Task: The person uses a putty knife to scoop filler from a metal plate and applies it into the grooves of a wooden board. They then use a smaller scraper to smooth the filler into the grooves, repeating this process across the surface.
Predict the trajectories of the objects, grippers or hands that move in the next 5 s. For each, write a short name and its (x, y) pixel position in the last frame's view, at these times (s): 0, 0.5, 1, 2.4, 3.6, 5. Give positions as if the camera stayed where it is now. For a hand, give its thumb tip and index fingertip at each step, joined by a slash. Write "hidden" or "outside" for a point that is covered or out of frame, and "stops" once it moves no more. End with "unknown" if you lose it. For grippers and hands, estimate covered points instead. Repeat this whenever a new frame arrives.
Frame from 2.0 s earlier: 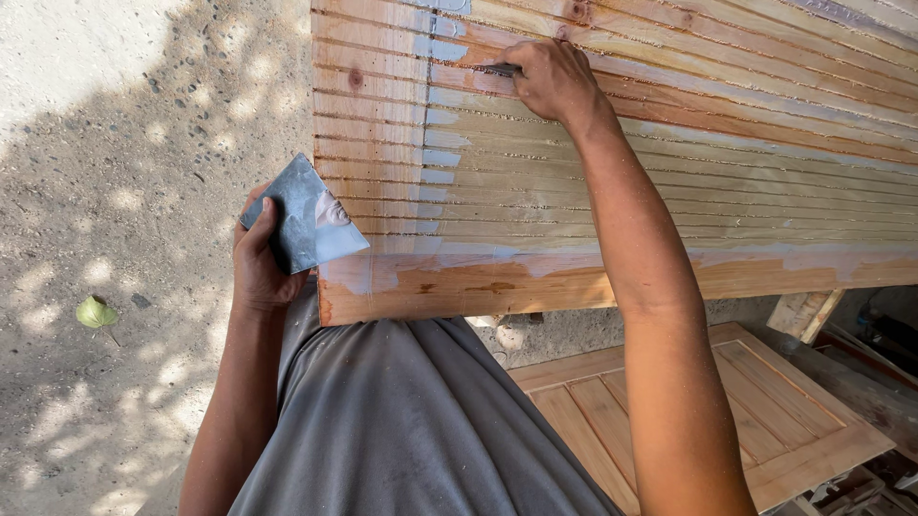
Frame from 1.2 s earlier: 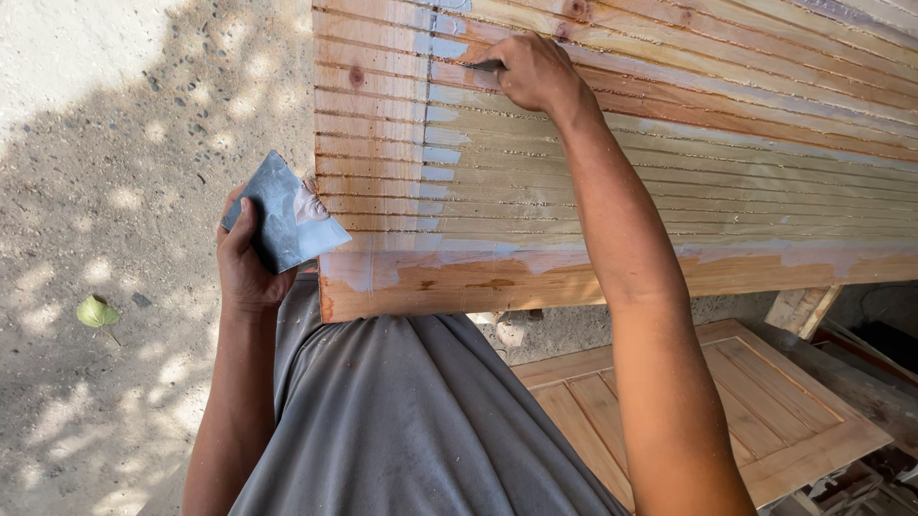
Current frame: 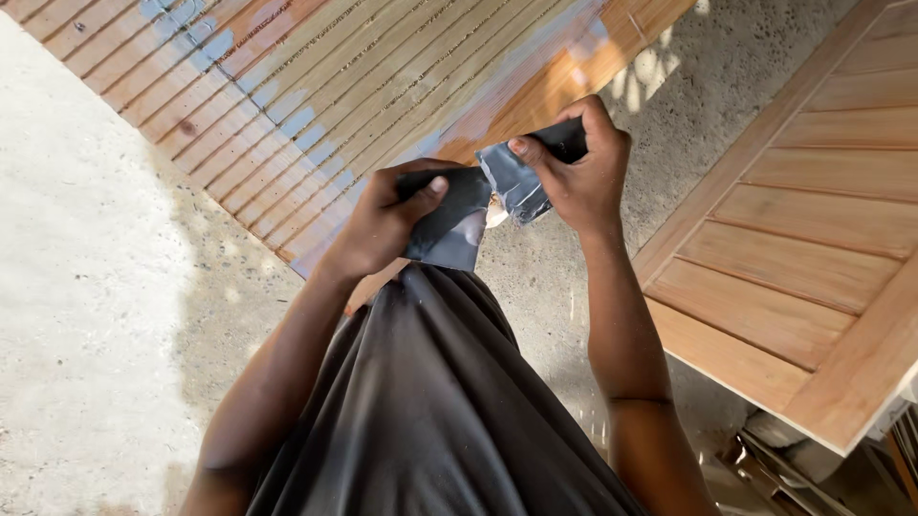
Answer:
wide metal plate with filler: (446, 216) (486, 158) (646, 161) outside outside outside
small dark metal scraper: (528, 169) (527, 214) (743, 166) outside outside outside
left hand: (439, 184)/(455, 180) (467, 137)/(468, 128) (630, 145)/(637, 128) outside outside outside
right hand: (519, 144)/(555, 135) (522, 186)/(540, 186) (721, 213)/(739, 202) outside outside outside

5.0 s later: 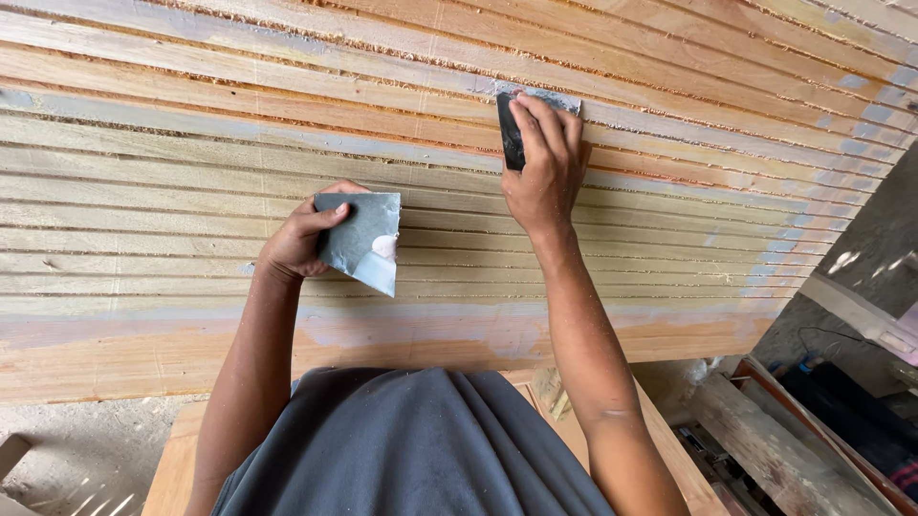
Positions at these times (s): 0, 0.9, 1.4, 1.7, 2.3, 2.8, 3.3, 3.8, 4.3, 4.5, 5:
wide metal plate with filler: (360, 239) (377, 223) (534, 322) (609, 381) (731, 454) (756, 428) (716, 401) (682, 387) (810, 409) (808, 412) (779, 405)
small dark metal scraper: (532, 123) (488, 170) (617, 371) (681, 437) (791, 510) (794, 464) (815, 312) (851, 335) (847, 405) (865, 330) (835, 302)
left hand: (348, 206)/(367, 197) (360, 196)/(380, 184) (516, 292)/(536, 269) (611, 370)/(625, 343) (741, 451)/(750, 418) (762, 428)/(765, 404) (719, 403)/(719, 374) (680, 386)/(678, 360) (814, 395)/(819, 375) (814, 403)/(819, 379) (778, 394)/(785, 372)
right hand: (509, 150)/(512, 106) (491, 186)/(480, 152) (597, 386)/(602, 373) (667, 435)/(687, 426) outside (770, 468)/(789, 464) (801, 313)/(815, 304) (842, 339)/(851, 327) (844, 406)/(846, 403) (863, 336)/(868, 323) (836, 313)/(832, 299)

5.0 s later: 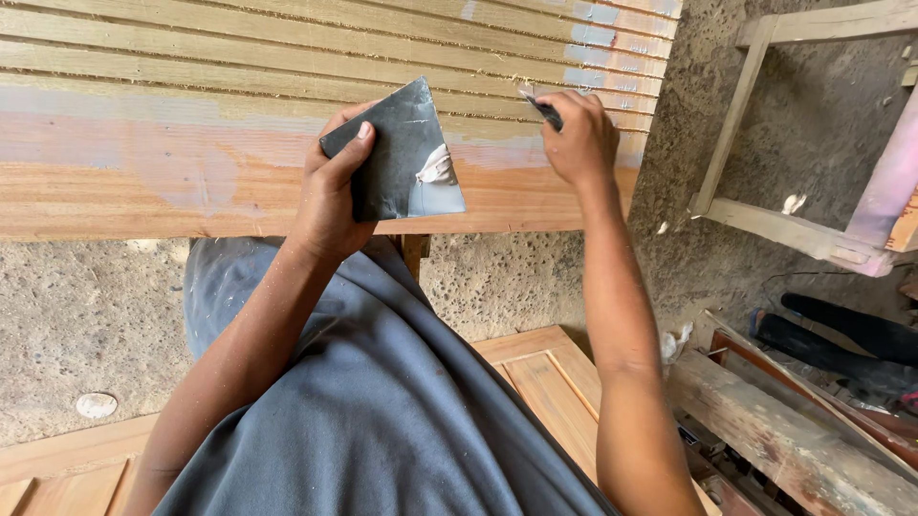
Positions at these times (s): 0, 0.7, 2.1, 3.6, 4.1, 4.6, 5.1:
wide metal plate with filler: (397, 155) (396, 151) (381, 164) (372, 57) (403, 302) (465, 380) (609, 478)
small dark metal scraper: (542, 109) (544, 149) (446, 195) (477, 190) (489, 382) (501, 420) (559, 475)
left hand: (368, 124)/(384, 106) (375, 122)/(389, 101) (349, 132)/(367, 113) outside (430, 302)/(431, 298) (491, 376)/(488, 369) (618, 484)/(619, 473)
right hand: (548, 121)/(539, 107) (541, 162)/(537, 136) (463, 227)/(451, 204) (445, 227)/(455, 188) (513, 370)/(552, 360) (520, 413)/(528, 416) (587, 478)/(571, 493)

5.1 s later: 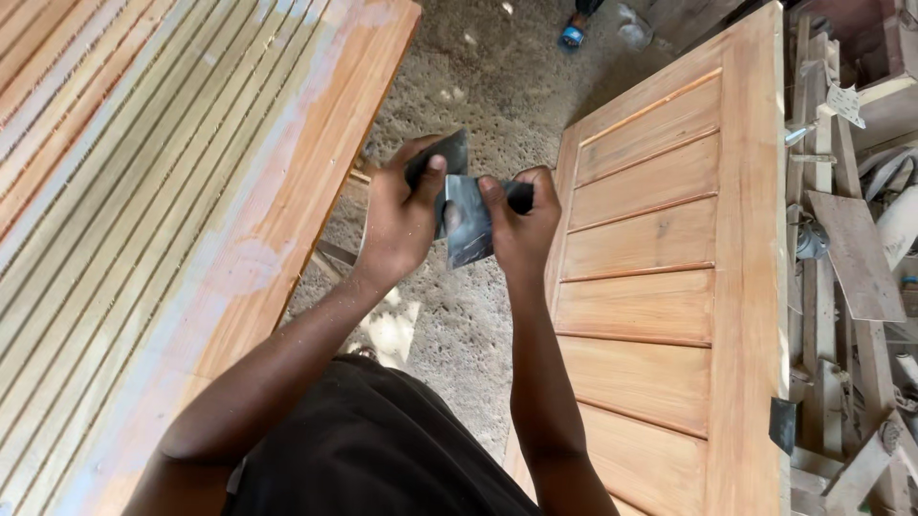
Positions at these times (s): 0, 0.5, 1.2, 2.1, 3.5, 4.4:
wide metal plate with filler: (440, 172) (307, 255) (166, 266) (75, 408) (161, 412) (224, 396)
small dark metal scraper: (478, 216) (436, 246) (292, 221) (112, 314) (179, 360) (115, 282)
left hand: (440, 164)/(445, 152) (274, 245)/(291, 219) (121, 267)/(128, 243) (32, 432)/(32, 402) (141, 443)/(140, 423) (196, 430)/(201, 395)
right hand: (486, 179)/(513, 197) (429, 289)/(450, 284) (309, 246)/(286, 230) (128, 307)/(90, 327) (198, 358)/(169, 381) (125, 273)/(105, 285)

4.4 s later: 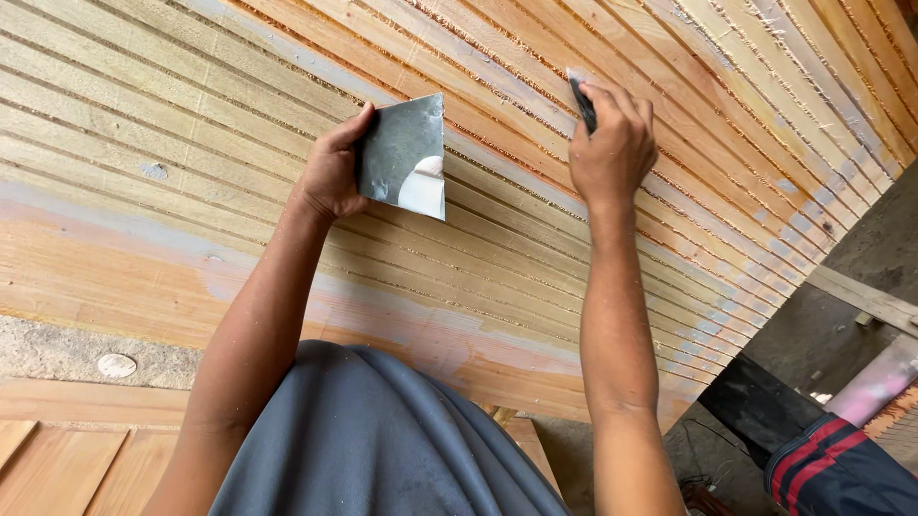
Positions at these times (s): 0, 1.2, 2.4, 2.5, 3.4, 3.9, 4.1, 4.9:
wide metal plate with filler: (402, 155) (401, 156) (400, 134) (414, 143) (497, 194) (545, 227) (549, 229) (509, 247)
small dark metal scraper: (582, 100) (544, 167) (567, 208) (574, 225) (498, 272) (591, 307) (583, 307) (625, 281)
left hand: (366, 104)/(406, 116) (367, 99)/(400, 117) (366, 91)/(396, 100) (387, 113)/(421, 105) (501, 172)/(510, 163) (556, 211)/(573, 197) (560, 205)/(577, 191) (537, 229)/(545, 224)
right hand: (588, 118)/(585, 89) (542, 180)/(548, 148) (555, 217)/(566, 184) (570, 251)/(584, 216) (495, 282)/(499, 252) (557, 333)/(576, 311) (578, 325)/(591, 298) (637, 255)/(676, 251)

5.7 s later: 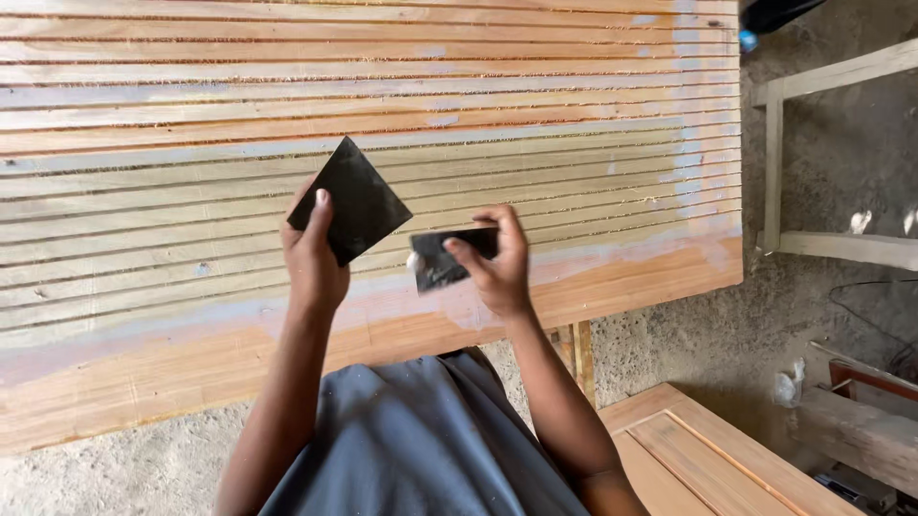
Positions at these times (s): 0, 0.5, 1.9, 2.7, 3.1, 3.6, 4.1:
wide metal plate with filler: (349, 201) (300, 263) outside outside outside outside outside
small dark metal scraper: (450, 257) (334, 275) (76, 504) outside outside outside outside
left hand: (325, 195)/(333, 172) (278, 261)/(297, 236) outside outside outside outside outside
right hand: (449, 241)/(473, 224) (357, 317)/(332, 314) (92, 510)/outside outside outside outside outside

